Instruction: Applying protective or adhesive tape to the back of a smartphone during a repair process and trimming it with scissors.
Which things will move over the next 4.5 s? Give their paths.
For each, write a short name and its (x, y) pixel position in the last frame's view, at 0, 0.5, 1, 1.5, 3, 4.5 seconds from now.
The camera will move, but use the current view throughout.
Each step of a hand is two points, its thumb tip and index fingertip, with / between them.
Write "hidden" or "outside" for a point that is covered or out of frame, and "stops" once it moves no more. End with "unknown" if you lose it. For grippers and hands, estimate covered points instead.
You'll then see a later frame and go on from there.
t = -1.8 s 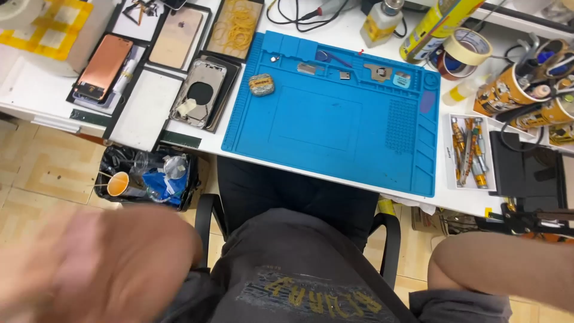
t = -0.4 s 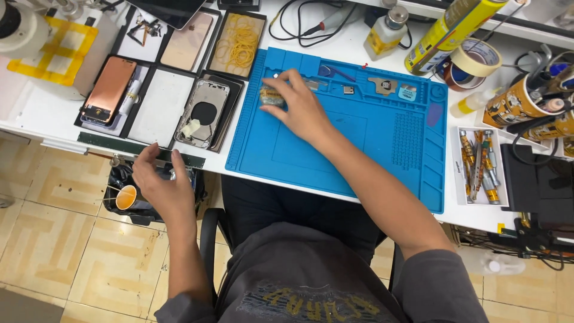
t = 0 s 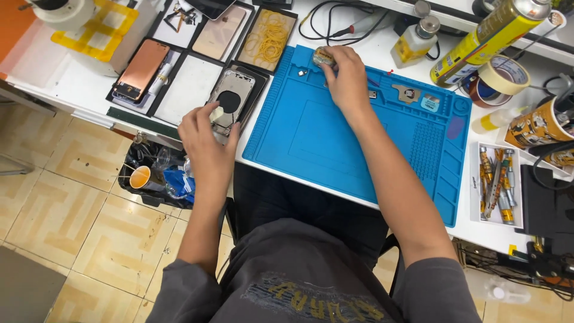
bare metal phone frame with round hole: (230, 100) (230, 96) (250, 87) (374, 81) (347, 112) (343, 119)
cream triple-camera smartphone: hidden (261, 95) (261, 95) (261, 95) (244, 93) (241, 93)
left hand: (235, 124)/(217, 106) (239, 114)/(213, 88) (220, 102)/(251, 85) (360, 77)/(361, 74) (243, 120)/(233, 95) (228, 98)/(214, 81)
right hand: (323, 62)/(326, 46) (319, 73)/(317, 58) (311, 74)/(299, 54) (400, 76)/(391, 73) (356, 111)/(346, 106) (358, 106)/(345, 102)

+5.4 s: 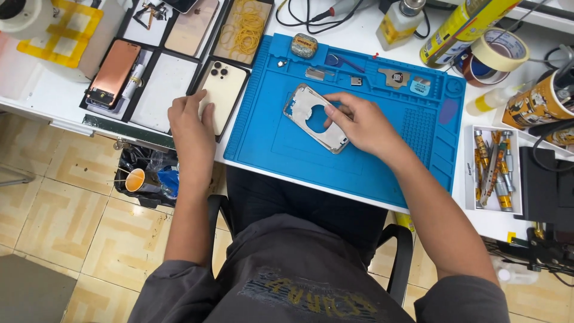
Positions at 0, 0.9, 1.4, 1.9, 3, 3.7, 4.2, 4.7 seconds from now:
bare metal phone frame with round hole: (316, 118) (332, 130) stops
cream masking tape roll: (500, 49) (500, 49) hidden hidden (529, 49) (521, 38) (443, 87) (347, 148)
amber polyimide tape roll: (483, 69) (483, 69) hidden hidden hidden hidden outside (385, 164)
right hand: (327, 109)/(322, 100) (367, 91)/(367, 76) (457, 61)/(484, 38) (460, 59)/(477, 43) (488, 56)/(488, 55) (487, 61)/(501, 44) outside (414, 181)/(400, 173)

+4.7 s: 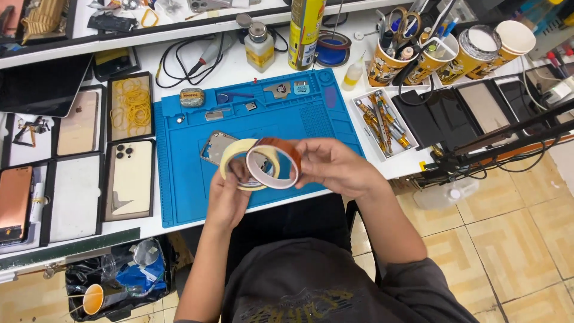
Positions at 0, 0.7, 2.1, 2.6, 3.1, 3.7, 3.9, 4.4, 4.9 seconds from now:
cream masking tape roll: (247, 164) (242, 176) (259, 130) (253, 127) (335, 26) (328, 39) (329, 54) stops
amber polyimide tape roll: (274, 163) hidden (339, 10) (242, 89) (201, 70) (231, 99) (230, 84) (241, 90) (252, 99)
left hand: (226, 174)/(239, 170) (228, 184)/(249, 192) (245, 108)/(252, 119) (231, 101)/(238, 96) (193, 77)/(196, 81) (233, 100)/(232, 103) (230, 95)/(231, 96) (225, 88)/(238, 87) (247, 103)/(251, 100)
right hand: (300, 165)/(290, 164) (351, 42)/(344, 44) (338, 27)/(341, 16) (274, 102)/(274, 75) (340, 41)/(332, 46) (324, 54)/(340, 42) (325, 27)/(325, 15) (257, 77)/(247, 80) (258, 75)/(241, 78)

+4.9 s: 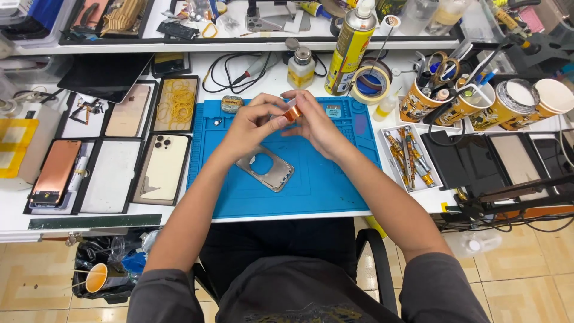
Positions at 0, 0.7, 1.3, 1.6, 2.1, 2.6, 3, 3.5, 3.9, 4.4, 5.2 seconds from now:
bare metal phone frame with round hole: (264, 166) (264, 166) (264, 166) (264, 166) (264, 166) (247, 166) (250, 167) (253, 165) (241, 166) (151, 168) (92, 180)
amber polyimide tape roll: (291, 114) (286, 111) (283, 109) (273, 123) (277, 141) (283, 139) (283, 139) (283, 139) (277, 146) (274, 149) (273, 148)
left hand: (287, 117)/(291, 115) (276, 116)/(284, 112) (272, 111)/(279, 111) (213, 141)/(208, 126) (167, 184)/(144, 175) (181, 176)/(170, 166) (223, 178)/(221, 175) (257, 176)/(237, 167) (253, 172)/(227, 153) (149, 173)/(138, 151) (88, 179)/(80, 165)
right hand: (301, 93)/(284, 94) (293, 100)/(281, 96) (296, 98)/(282, 94) (274, 126)/(285, 131) (268, 155)/(273, 141) (257, 189)/(245, 160) (261, 170)/(261, 154) (275, 161)/(270, 143) (270, 163)/(262, 148) (265, 166)/(259, 153) (261, 170)/(258, 157)

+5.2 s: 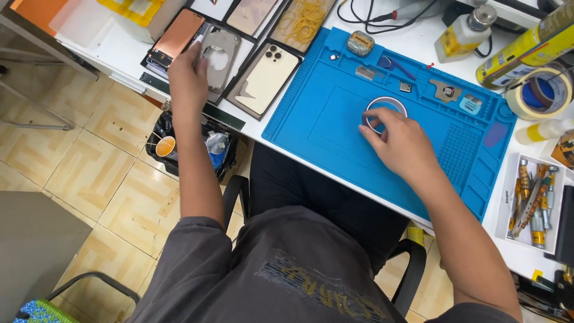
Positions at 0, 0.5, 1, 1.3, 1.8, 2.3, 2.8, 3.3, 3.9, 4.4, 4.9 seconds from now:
amber polyimide tape roll: (386, 115) (384, 116) (385, 117) (385, 117) (387, 116) (387, 118) (386, 116) (391, 116) (453, 71) (417, 93) (441, 86)
rose-gold iPhone: (252, 13) (252, 13) (252, 13) (252, 13) (259, 3) outside outside (343, 122) (376, 125) stops
left hand: (202, 61)/(200, 44) (270, 91)/(260, 75) (275, 92)/(257, 67) (248, 19)/(239, 7) (259, 22)/(238, 18) (230, 28)/(239, 21) (225, 24)/(229, 8) (348, 144)/(373, 139) (392, 159)/(420, 114) (394, 128)/(397, 62) (443, 65)/(450, 79)
right hand: (362, 131)/(364, 117) (364, 129)/(364, 114) (364, 132)/(365, 116) (360, 132)/(363, 117) (360, 131)/(363, 117) (360, 133)/(362, 116) (374, 127)/(374, 107) (386, 143)/(387, 133) (438, 90)/(447, 83) (429, 86)/(423, 99) (475, 57)/(454, 82)

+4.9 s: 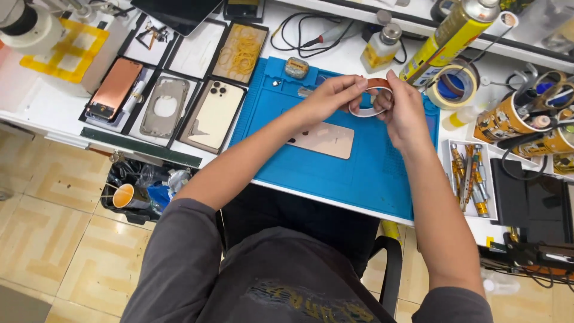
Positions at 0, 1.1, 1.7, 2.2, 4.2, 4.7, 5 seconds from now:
dark phone wrapped in yellow rubber bands: (244, 8) hidden (249, 7) (252, 12) (245, 60) stops
left hand: (365, 80)/(375, 90) (255, 10)/(239, 11) (242, 15)/(241, 11) (240, 17)/(237, 11) unknown
right hand: (389, 70)/(379, 92) (399, 70)/(368, 79) (395, 70)/(371, 79) (396, 70)/(370, 79) (379, 73)/(363, 79) (388, 80)/(363, 84) (396, 79)/(370, 80)

